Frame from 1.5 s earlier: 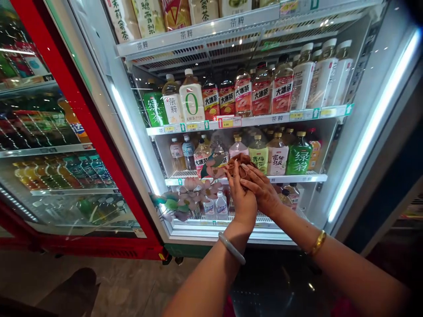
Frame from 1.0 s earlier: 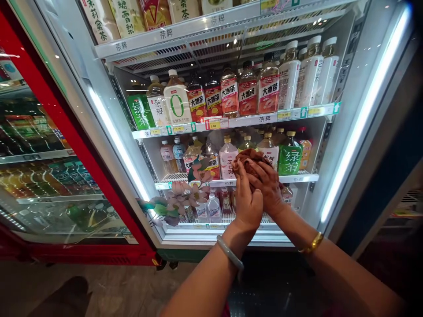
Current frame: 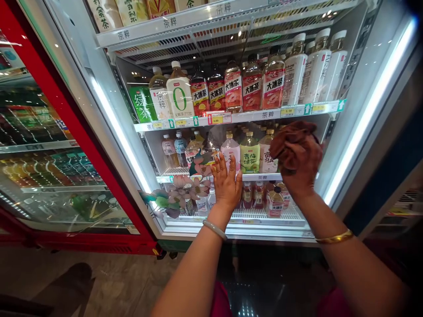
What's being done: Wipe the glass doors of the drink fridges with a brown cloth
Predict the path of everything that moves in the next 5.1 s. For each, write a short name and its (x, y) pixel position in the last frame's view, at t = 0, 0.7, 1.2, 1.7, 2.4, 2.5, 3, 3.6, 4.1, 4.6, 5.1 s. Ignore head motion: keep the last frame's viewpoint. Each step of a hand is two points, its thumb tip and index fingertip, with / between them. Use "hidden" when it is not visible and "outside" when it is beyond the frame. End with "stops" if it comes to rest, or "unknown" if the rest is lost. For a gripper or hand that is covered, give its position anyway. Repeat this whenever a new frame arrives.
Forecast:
brown cloth: (292, 144) (282, 165) (280, 171) (303, 168) (290, 175) (312, 166) (310, 176) (326, 177) (304, 176) (279, 180) (261, 200)
left hand: (237, 172)/(232, 155) (253, 179)/(251, 160) (255, 180)/(257, 161) (256, 181)/(260, 160) (271, 184)/(271, 163) (273, 185)/(274, 165) (275, 191)/(277, 172) (267, 195)/(272, 174) (260, 199)/(266, 178) (251, 198)/(255, 177) (239, 201)/(243, 180)
right hand: (278, 158)/(281, 147) (273, 175)/(272, 167) (274, 179)/(272, 171) (292, 176)/(298, 162) (291, 184)/(287, 175) (303, 178)/(306, 165) (308, 189)/(303, 175) (314, 187)/(320, 173) (295, 188)/(297, 176) (274, 191)/(273, 181) (262, 204)/(256, 200)

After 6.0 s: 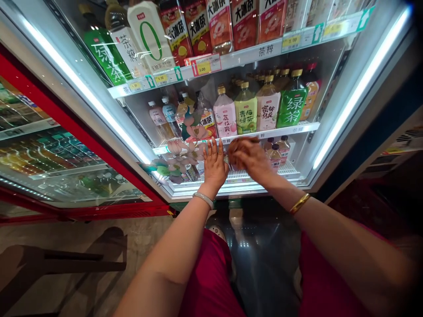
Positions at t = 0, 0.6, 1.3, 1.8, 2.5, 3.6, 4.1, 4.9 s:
brown cloth: (241, 151) (234, 156) (252, 142) (260, 137) (276, 126) (262, 141) (275, 126) (266, 142)
left hand: (223, 162)/(221, 141) (223, 160)/(218, 141) (228, 151)/(224, 135) (234, 142)/(229, 124) (248, 144)/(243, 126) stops
right hand: (245, 157)/(237, 153) (233, 161)/(226, 160) (249, 150)/(243, 145) (257, 146)/(251, 140) (272, 138)/(268, 126) (262, 149)/(257, 141) (269, 137)/(267, 127) (262, 152)/(253, 147)

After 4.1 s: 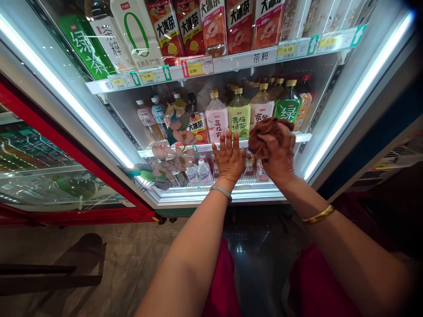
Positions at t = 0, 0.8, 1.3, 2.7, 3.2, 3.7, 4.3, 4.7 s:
brown cloth: (268, 137) (257, 153) (263, 141) (265, 139) (259, 110) (260, 93) (255, 109) (259, 71)
left hand: (240, 150)/(236, 134) (240, 151)/(237, 134) (240, 151)/(237, 134) (233, 111)/(234, 77) (234, 100)/(228, 67) (239, 107)/(231, 71) (239, 111)/(230, 74) (243, 116)/(233, 78)
right hand: (261, 147)/(259, 137) (254, 162)/(244, 157) (254, 152)/(250, 141) (259, 151)/(252, 136) (249, 122)/(244, 101) (249, 105)/(249, 80) (247, 119)/(244, 97) (243, 82)/(246, 52)

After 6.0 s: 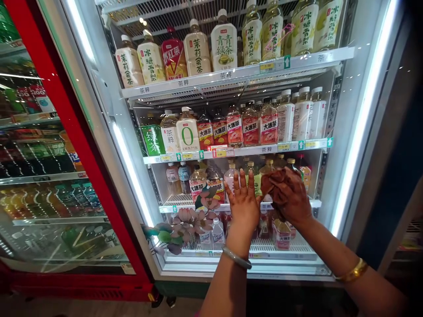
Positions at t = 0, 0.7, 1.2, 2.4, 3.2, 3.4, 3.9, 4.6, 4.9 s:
brown cloth: (278, 185) (276, 170) (286, 175) (289, 163) (305, 172) (298, 172) (307, 157) (321, 154) (330, 147)
left hand: (257, 195)/(251, 172) (257, 195)/(251, 173) (258, 195)/(251, 172) (259, 193)/(250, 172) (299, 178)/(319, 167) (297, 186)/(309, 171) (298, 151)/(303, 144) (321, 153)/(322, 143) (327, 151)/(348, 133)
right hand: (272, 189)/(269, 177) (266, 175)/(268, 162) (273, 177)/(280, 165) (281, 164)/(288, 150) (310, 169)/(309, 154) (305, 171)/(307, 153) (316, 168)/(322, 151) (318, 165)/(313, 155) (330, 161)/(339, 142)

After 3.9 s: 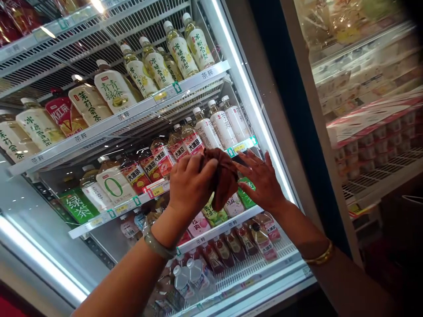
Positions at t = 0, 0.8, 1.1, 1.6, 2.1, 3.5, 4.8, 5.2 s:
brown cloth: (223, 176) (232, 168) (231, 161) (234, 160) (248, 196) (243, 169) (243, 201) (254, 220)
left hand: (212, 173)/(215, 164) (233, 167)/(228, 158) (234, 165)/(237, 144) (234, 166)/(238, 157) (252, 212)/(260, 206) (242, 182)/(247, 176) (245, 208)/(254, 205) (251, 226)/(259, 223)
right hand: (239, 182)/(233, 165) (240, 177)/(231, 169) (251, 167)/(245, 150) (255, 170)/(247, 155) (255, 170)/(247, 156) (248, 173)/(245, 157) stops

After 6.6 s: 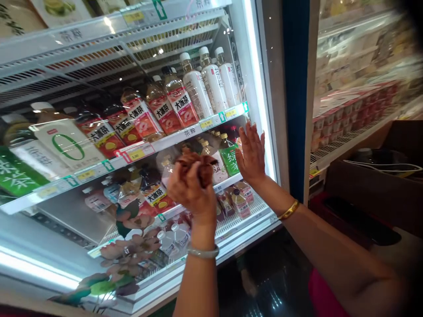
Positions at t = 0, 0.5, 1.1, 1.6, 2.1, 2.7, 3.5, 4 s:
brown cloth: (196, 167) (188, 175) (198, 183) (180, 185) (162, 190) (179, 195) (212, 198) (218, 209)
left hand: (208, 172)/(201, 164) (200, 180)/(194, 173) (207, 186)/(204, 180) (191, 188)/(186, 181) (175, 192)/(166, 185) (187, 197)/(182, 191) (217, 204)/(219, 199) (219, 214)/(222, 211)
right hand: (236, 149)/(242, 126) (235, 158)/(240, 138) (235, 158)/(239, 139) (216, 176)/(217, 159) stops

